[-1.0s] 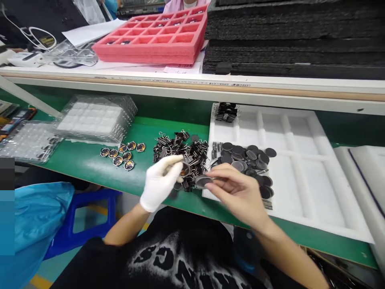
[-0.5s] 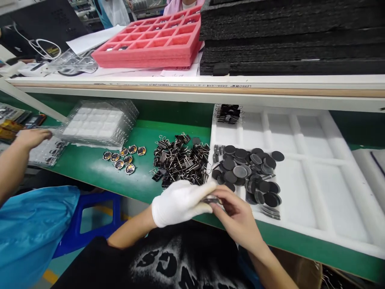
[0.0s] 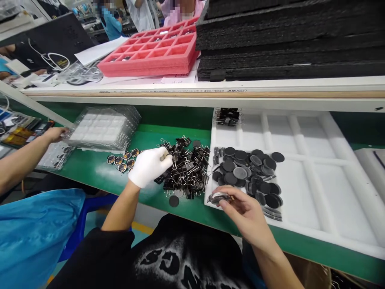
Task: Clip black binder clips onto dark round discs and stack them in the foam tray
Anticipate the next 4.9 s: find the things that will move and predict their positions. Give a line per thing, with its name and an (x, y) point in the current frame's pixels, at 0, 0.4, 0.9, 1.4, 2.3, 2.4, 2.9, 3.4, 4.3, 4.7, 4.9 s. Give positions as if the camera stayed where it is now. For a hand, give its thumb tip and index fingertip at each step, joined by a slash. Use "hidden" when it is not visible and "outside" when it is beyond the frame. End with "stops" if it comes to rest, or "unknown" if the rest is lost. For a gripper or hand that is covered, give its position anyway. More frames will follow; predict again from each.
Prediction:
dark round disc: (219, 199) (205, 185) (220, 182) (228, 180) (251, 170) (238, 170) (198, 184) (218, 179) (226, 192) (227, 191) hidden
round metal-rimmed component: (219, 197) (204, 183) (220, 179) (228, 177) (250, 168) (237, 169) (197, 183) (217, 177) (226, 190) (227, 189) hidden
black binder clip: (169, 153) (197, 176) (211, 169) (215, 184) (247, 176) (234, 180) (226, 185) (217, 191) (238, 194) (239, 195) hidden
black binder clip: hidden hidden hidden hidden hidden hidden (188, 167) (211, 168) (211, 194) (214, 191) (221, 179)
left hand: (169, 157)/(165, 163) (189, 168)/(188, 171) (205, 179)/(191, 181) (202, 193)/(188, 194) (180, 166)/(172, 160) (178, 164)/(171, 160) (195, 168)/(187, 172) (206, 183)/(190, 184) (203, 204)/(183, 196) (208, 201)/(191, 194) (224, 173)/(210, 195)
right hand: (218, 200)/(215, 195) (204, 189)/(200, 181) (216, 183)/(213, 175) (230, 183)/(226, 175) (255, 165)/(241, 170) (240, 167)/(232, 171) (196, 187)/(192, 181) (219, 180)/(212, 178) (222, 197)/(217, 193) (226, 196)/(217, 190) (231, 182)/(224, 178)

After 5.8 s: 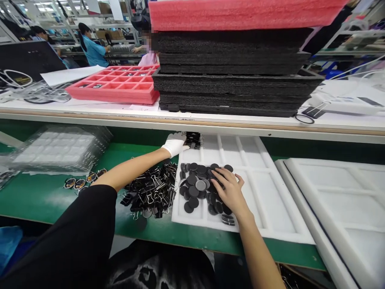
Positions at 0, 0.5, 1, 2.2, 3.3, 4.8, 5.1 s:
dark round disc: hidden (215, 184) (186, 194) (158, 203) (176, 208) (177, 186) (174, 188)
round metal-rimmed component: hidden hidden (100, 198) (157, 205) (175, 208) (176, 185) (174, 187)
black binder clip: hidden hidden hidden hidden (141, 175) (170, 195) (169, 194)
left hand: (189, 147)/(183, 142) (124, 163)/(126, 160) (99, 207)/(103, 190) (161, 209)/(163, 193) (139, 179)/(134, 180) (162, 203)/(149, 210) (159, 201)/(152, 207)
right hand: (213, 180)/(210, 173) (214, 184)/(215, 181) (183, 201)/(181, 198) (162, 215)/(155, 209) (174, 206)/(176, 199) (176, 184)/(177, 184) (176, 187)/(176, 185)

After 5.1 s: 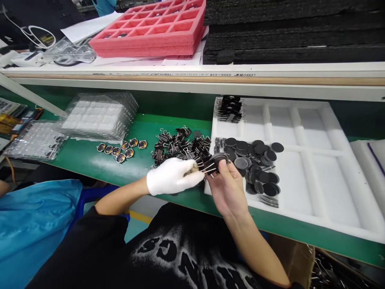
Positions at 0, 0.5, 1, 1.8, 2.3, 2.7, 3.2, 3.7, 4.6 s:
dark round disc: (219, 161) (229, 166) (207, 167) (226, 187) (213, 152) (176, 124) (169, 121) (166, 125) (163, 126)
round metal-rimmed component: (218, 159) (228, 164) (207, 165) (226, 185) (212, 151) (175, 124) (169, 122) (165, 126) hidden
black binder clip: (211, 166) (226, 177) (231, 182) (241, 190) (218, 165) (195, 144) (179, 130) (170, 122) (167, 124)
black binder clip: hidden (176, 138) (186, 145) (205, 177) (162, 117) (159, 127) (162, 131) stops
left hand: (199, 173)/(190, 177) (177, 140)/(170, 139) (177, 143)/(181, 142) (201, 187)/(187, 182) (164, 117)/(156, 129) (161, 125)/(152, 135) (155, 107)/(151, 115) (152, 114)/(150, 120) (154, 114)/(152, 119)
right hand: (223, 159)/(220, 158) (229, 162)/(225, 165) (204, 167)/(201, 159) (219, 189)/(214, 183) (204, 153)/(204, 155) (173, 131)/(174, 128) (171, 128)/(168, 120) (168, 130)/(163, 124) (166, 132)/(160, 126)

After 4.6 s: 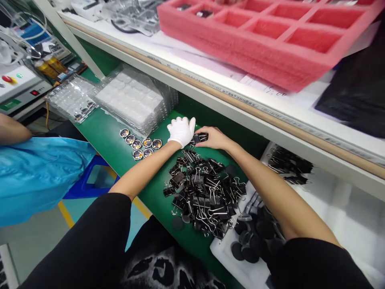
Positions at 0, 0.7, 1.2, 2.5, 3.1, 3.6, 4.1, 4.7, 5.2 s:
dark round disc: (196, 138) (294, 176) hidden hidden hidden hidden hidden hidden hidden
black binder clip: (203, 137) (307, 178) (299, 183) hidden hidden hidden hidden hidden hidden
black binder clip: (192, 142) (282, 173) (287, 174) hidden hidden hidden hidden hidden hidden
dark round disc: hidden hidden hidden (277, 206) (256, 208) (277, 227) (239, 168) (215, 141) (204, 140)
round metal-rimmed component: hidden hidden hidden (200, 163) (255, 206) (275, 226) (237, 167) (214, 142) (203, 142)
left hand: (193, 120)/(187, 123) (275, 175)/(260, 163) (279, 181)/(276, 166) (201, 172)/(204, 156) (245, 218)/(238, 200) (201, 154)/(198, 150) unknown
right hand: (197, 146)/(194, 135) (287, 181)/(287, 170) (297, 185)/(299, 178) (276, 208)/(272, 199) (255, 218)/(256, 208) (276, 229)/(266, 215) (235, 167)/(236, 165) (214, 138)/(215, 136) (200, 141)/(205, 137)

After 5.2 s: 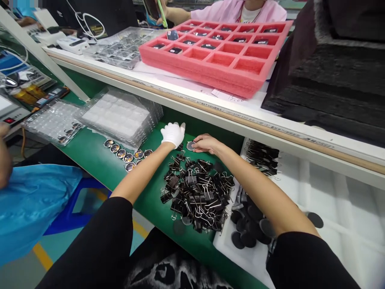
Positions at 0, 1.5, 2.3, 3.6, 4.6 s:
dark round disc: (191, 145) (193, 139) (192, 140) (183, 146) (228, 161)
black binder clip: (180, 147) (189, 137) (198, 141) (186, 146) (233, 163)
black binder clip: hidden (181, 155) (177, 147) (179, 147) (222, 160)
left hand: (183, 123)/(177, 126) (187, 152)/(181, 150) (180, 125)/(176, 128) (173, 127)/(169, 130) (218, 148)/(211, 151)
right hand: (188, 146)/(191, 142) (192, 142)/(193, 138) (191, 141)/(194, 137) (183, 142)/(183, 142) (229, 165)/(228, 164)

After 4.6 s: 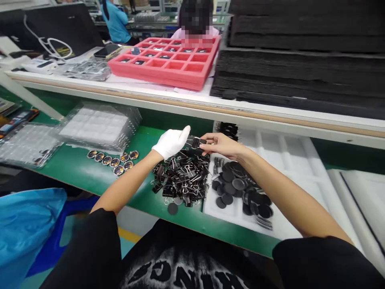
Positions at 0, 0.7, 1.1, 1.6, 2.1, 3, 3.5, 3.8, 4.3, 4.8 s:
black binder clip: (203, 142) (232, 149) hidden hidden hidden hidden hidden hidden hidden hidden
black binder clip: (194, 142) (224, 147) hidden hidden hidden hidden hidden hidden hidden hidden
dark round disc: hidden hidden hidden (234, 166) (207, 169) (209, 153) (187, 140) (176, 137) (169, 142) (167, 143)
round metal-rimmed component: hidden hidden hidden (135, 157) (193, 165) (208, 154) (187, 141) (176, 138) (169, 143) (167, 144)
black binder clip: hidden hidden hidden hidden hidden (162, 152) (160, 144) stops
left hand: (189, 133)/(187, 139) (221, 152)/(216, 144) (180, 139)/(180, 134) (139, 161)/(134, 155) (191, 166)/(187, 157) (163, 148)/(155, 155) (161, 136)/(155, 143) (162, 123)/(158, 128) (154, 127)/(152, 130) (155, 128)/(153, 131)
right hand: (198, 143)/(199, 144) (231, 152)/(233, 148) (240, 165)/(234, 160) (239, 164)/(234, 165) (208, 172)/(207, 166) (205, 155)/(207, 151) (186, 142)/(184, 135) (172, 144)/(172, 137) (168, 147)/(166, 141) (164, 148)/(162, 141)

